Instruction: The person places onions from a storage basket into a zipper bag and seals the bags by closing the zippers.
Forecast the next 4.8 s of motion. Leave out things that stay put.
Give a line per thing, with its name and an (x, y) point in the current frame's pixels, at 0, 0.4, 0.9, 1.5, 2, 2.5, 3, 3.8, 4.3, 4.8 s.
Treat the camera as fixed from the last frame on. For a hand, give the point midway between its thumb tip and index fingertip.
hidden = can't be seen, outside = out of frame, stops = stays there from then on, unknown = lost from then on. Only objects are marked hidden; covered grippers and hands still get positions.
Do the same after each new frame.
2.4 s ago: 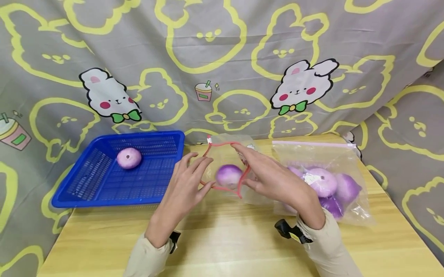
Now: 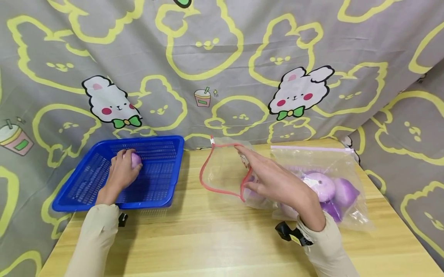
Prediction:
purple onion: (132, 160) (132, 161) (136, 169) (147, 168) (146, 169) (149, 164) (159, 160) (174, 159) (192, 163) (211, 169)
left hand: (135, 158) (133, 164) (135, 167) (151, 165) (151, 167) (151, 158) (159, 154) (176, 155) (193, 161) (214, 167)

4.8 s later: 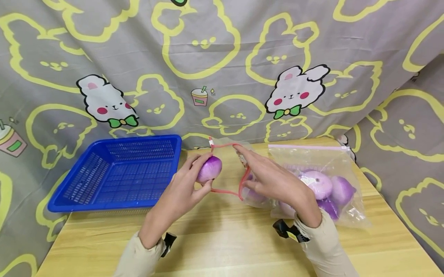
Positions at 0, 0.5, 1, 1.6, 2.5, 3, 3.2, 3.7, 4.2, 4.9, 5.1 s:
purple onion: (252, 192) (252, 192) hidden hidden hidden (228, 210) (229, 211) (225, 214) (223, 217) (215, 215) (214, 214)
purple onion: (209, 168) (215, 175) (238, 181) (237, 193) (221, 191) (205, 206) (207, 208) (205, 213) (201, 215) (194, 213) (193, 212)
clear bag with red zipper: (234, 173) (235, 174) (234, 177) (235, 192) (225, 181) (224, 189) (226, 191) (228, 198) (223, 203) (218, 199) (217, 198)
left hand: (212, 166) (216, 176) (201, 174) (202, 174) (163, 151) (165, 160) (173, 166) (181, 173) (177, 177) (172, 174) (172, 174)
right hand: (239, 164) (239, 164) (240, 168) (244, 190) (280, 156) (281, 153) (278, 154) (187, 172) (183, 180) (195, 172) (201, 171)

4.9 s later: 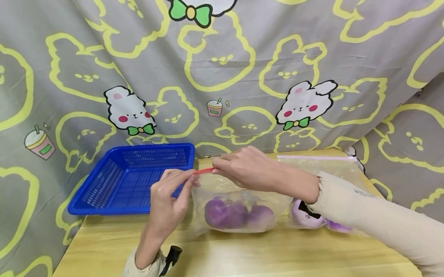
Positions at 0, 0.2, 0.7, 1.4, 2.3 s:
right hand: (218, 175) (222, 173) (232, 172) (247, 170) (266, 168)

